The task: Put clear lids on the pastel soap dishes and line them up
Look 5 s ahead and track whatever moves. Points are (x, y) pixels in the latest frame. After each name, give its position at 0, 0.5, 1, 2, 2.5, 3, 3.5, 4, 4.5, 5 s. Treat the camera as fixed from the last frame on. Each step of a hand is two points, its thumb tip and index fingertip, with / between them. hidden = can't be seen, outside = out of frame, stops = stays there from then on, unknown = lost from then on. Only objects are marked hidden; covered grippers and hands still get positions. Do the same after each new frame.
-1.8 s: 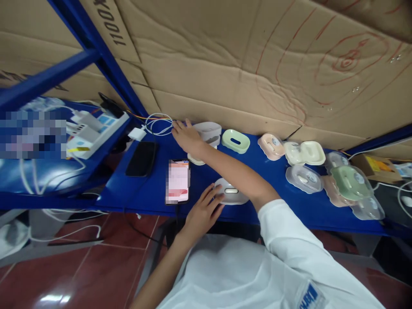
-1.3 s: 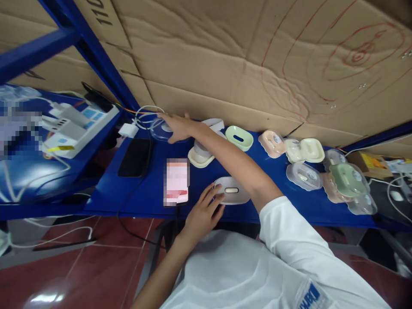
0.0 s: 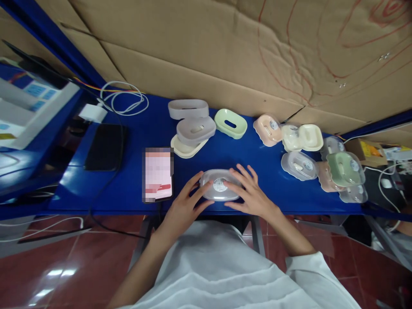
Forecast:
grey slotted soap dish tray: (220, 185) (227, 182) (268, 152) (268, 152) (268, 152) (268, 152) (268, 152) (268, 152) (265, 152) (251, 131)
clear lid with sticker: (220, 184) (227, 181) (268, 149) (268, 149) (268, 149) (268, 149) (268, 149) (268, 149) (266, 148) (251, 127)
green slotted soap dish tray: (230, 124) (230, 124) (231, 124) (221, 188) (225, 186) (223, 191) (221, 189) (220, 189) (232, 147) (232, 146)
clear lid with sticker: (291, 136) (291, 136) (291, 136) (291, 136) (296, 135) (237, 191) (224, 187) (222, 187) (233, 145) (233, 144)
grey slotted soap dish tray: (196, 130) (196, 130) (196, 130) (196, 130) (196, 130) (196, 130) (196, 130) (196, 130) (196, 130) (199, 155)
left hand: (211, 201)/(213, 182) (210, 202)/(211, 180) (207, 171)/(202, 152) (209, 203)/(217, 195) (214, 202)/(221, 194) (214, 202)/(211, 197) (215, 203)/(214, 194) (212, 203)/(213, 194) (203, 184)/(202, 163) (207, 181)/(206, 165)
right hand: (226, 203)/(220, 184) (239, 197)/(234, 184) (233, 143)/(235, 126) (242, 198)/(229, 191) (295, 128)/(297, 124) (255, 195)/(247, 191) (227, 209)/(219, 194) (226, 206)/(217, 196) (262, 164)/(269, 152) (236, 164)/(235, 158)

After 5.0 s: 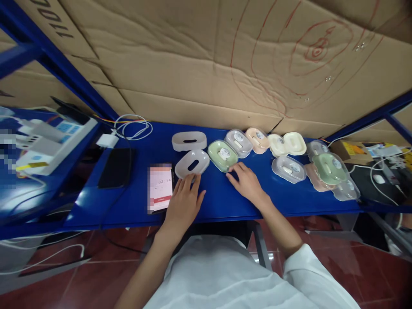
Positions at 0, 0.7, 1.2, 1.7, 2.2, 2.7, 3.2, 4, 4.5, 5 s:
green slotted soap dish tray: (223, 156) (215, 142) stops
clear lid with sticker: (223, 154) (216, 139) stops
grey slotted soap dish tray: (192, 164) (220, 191) (222, 189) (219, 191) (201, 180) (216, 188) (216, 189) (213, 188) (216, 189) (234, 151)
clear lid with sticker: hidden hidden (267, 154) (245, 171) (245, 171) (245, 171) (246, 170) (214, 187) (216, 188) (236, 149)
cream soap dish base: (277, 145) (277, 145) (277, 145) (275, 143) (257, 155) (217, 191) hidden hidden hidden hidden
grey slotted soap dish tray: (189, 141) (189, 141) (189, 141) (189, 141) (189, 141) (189, 141) (189, 141) (189, 141) (189, 141) (182, 146)
left hand: (203, 189)/(202, 174) (213, 207)/(219, 202) (214, 205)/(217, 202) (211, 207)/(214, 204) (195, 203)/(197, 197) (214, 206)/(217, 200) (209, 206)/(212, 200) (208, 205)/(204, 183) (209, 205)/(206, 185) (186, 168)/(183, 151)
right hand: (229, 171)/(228, 167) (270, 149)/(278, 141) (266, 166)/(274, 152) (270, 153)/(273, 151) (260, 172)/(260, 170) (228, 206)/(223, 194) (245, 186)/(248, 170) (229, 199)/(215, 196) (226, 206)/(218, 197) (238, 169)/(235, 156)

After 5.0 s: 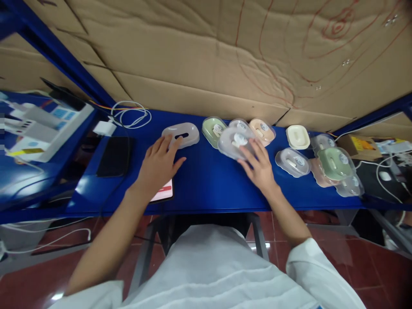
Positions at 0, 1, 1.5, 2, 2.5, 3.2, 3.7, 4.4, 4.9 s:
grey slotted soap dish tray: (236, 143) (243, 126) (243, 126) (243, 126) (243, 126) (243, 126) (243, 126) (242, 128) (246, 128)
clear lid with sticker: (238, 141) (244, 123) (244, 123) (244, 123) (244, 123) (244, 123) (244, 123) (243, 124) (250, 126)
grey slotted soap dish tray: (181, 136) (216, 179) (218, 177) (226, 176) (217, 180) (218, 185) (214, 182) (192, 141) (187, 140)
cream soap dish base: (298, 136) (298, 127) (237, 175) hidden hidden hidden hidden hidden hidden
clear lid with sticker: hidden hidden (305, 136) (305, 136) (305, 135) (245, 165) (215, 180) (191, 137) (185, 134)
left hand: (185, 159)/(183, 142) (211, 193)/(215, 189) (215, 190)/(217, 185) (221, 193)/(227, 186) (212, 195)/(216, 189) (207, 195)/(216, 181) (205, 194)/(215, 179) (197, 151)/(192, 135) (189, 147)/(189, 137)
right hand: (240, 162)/(237, 148) (293, 139)/(296, 138) (239, 191)/(238, 179) (251, 176)/(246, 168) (306, 130)/(305, 135) (243, 184)/(243, 166) (220, 199)/(209, 189) (244, 139)/(244, 125) (248, 137)/(251, 128)

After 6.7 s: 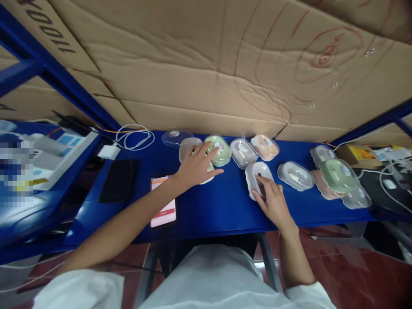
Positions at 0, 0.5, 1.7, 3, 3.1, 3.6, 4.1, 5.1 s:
clear lid with sticker: (219, 149) (222, 146) (209, 142) stops
grey slotted soap dish tray: (259, 179) (280, 177) (277, 198) stops
cream soap dish base: hidden (253, 195) (253, 195) (232, 194) (232, 194) (232, 193) (234, 193) (240, 202)
peach slotted soap dish tray: (265, 148) (265, 148) (265, 148) (265, 148) (265, 148) (271, 157) (278, 149) (278, 149)
clear lid with sticker: (266, 144) (266, 144) (266, 144) (274, 151) (275, 148) (297, 153) stops
grey slotted soap dish tray: (295, 176) (295, 176) (295, 176) (295, 176) (295, 176) (295, 176) (295, 176) (289, 184)
left hand: (220, 168)/(218, 150) (222, 149)/(224, 148) (231, 196)/(234, 185) (224, 212)/(230, 208) (224, 212)/(230, 208) (223, 213)/(230, 210) (237, 218)/(249, 213) (231, 219)/(235, 207)
right hand: (254, 192)/(254, 178) (258, 177)/(252, 164) (240, 169)/(232, 158) (270, 162)/(267, 148) (267, 164)/(265, 149) (265, 164)/(263, 157) (284, 162)/(277, 153) (283, 189)/(283, 180)

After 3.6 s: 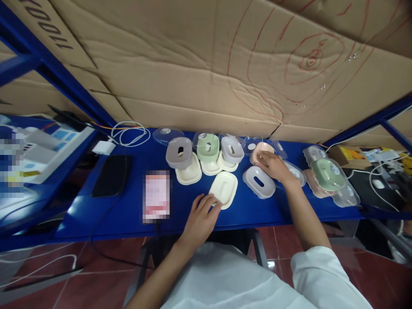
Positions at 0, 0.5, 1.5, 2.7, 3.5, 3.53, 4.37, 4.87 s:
cream soap dish base: (223, 189) (225, 188) (230, 197) stops
peach slotted soap dish tray: (262, 154) (270, 147) stops
grey slotted soap dish tray: (295, 175) (295, 175) (278, 181) (257, 172) stops
clear lid with sticker: (295, 173) (283, 169) (292, 170) stops
green slotted soap dish tray: (329, 174) (329, 174) (329, 174) (229, 185) (217, 163) (217, 163) (237, 143) (236, 134)
clear lid with sticker: (332, 172) (332, 172) (332, 172) (235, 179) (250, 140) stops
cream soap dish base: hidden hidden hidden hidden hidden hidden (218, 162) (220, 151)
left hand: (215, 209)/(222, 206) (229, 214)/(241, 210) (223, 215)/(227, 204) (228, 185)/(211, 166) (215, 163)/(200, 153) (215, 163)/(201, 153) (223, 163)/(215, 155) (222, 151)/(205, 132)
right hand: (258, 162)/(257, 155) (276, 161)/(270, 151) (275, 187)/(275, 178) (255, 181)/(246, 167) (227, 170)/(227, 153) (224, 176)/(221, 158) (239, 154)/(237, 151) (304, 167)/(312, 158)

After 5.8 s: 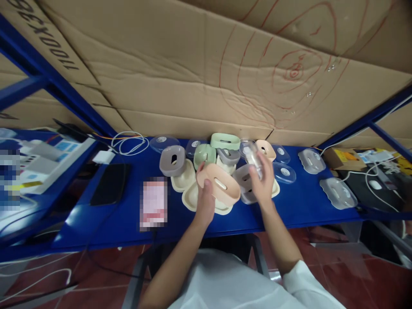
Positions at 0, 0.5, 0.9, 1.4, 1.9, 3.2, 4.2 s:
peach slotted soap dish tray: (219, 184) (218, 183) (245, 149) (251, 143) stops
clear lid with sticker: (253, 160) (247, 149) hidden hidden hidden hidden hidden
cream soap dish base: hidden hidden (217, 178) (216, 169) (236, 139) stops
grey slotted soap dish tray: (339, 193) (339, 193) (339, 193) (339, 193) (337, 189) (193, 189) (214, 178)
cream soap dish base: hidden hidden hidden hidden hidden (208, 202) (199, 149)
left hand: (207, 178)/(202, 164) (206, 173)/(209, 161) (203, 169)/(203, 159) (203, 168)/(197, 156) (194, 216)/(197, 205) (195, 198)/(174, 178) (206, 192)/(186, 173)
right hand: (249, 166)/(254, 151) (227, 203)/(220, 183) (254, 159)/(247, 156) (224, 186)/(216, 174) (320, 168)/(334, 165) (199, 212)/(188, 194) (204, 163)/(198, 150)

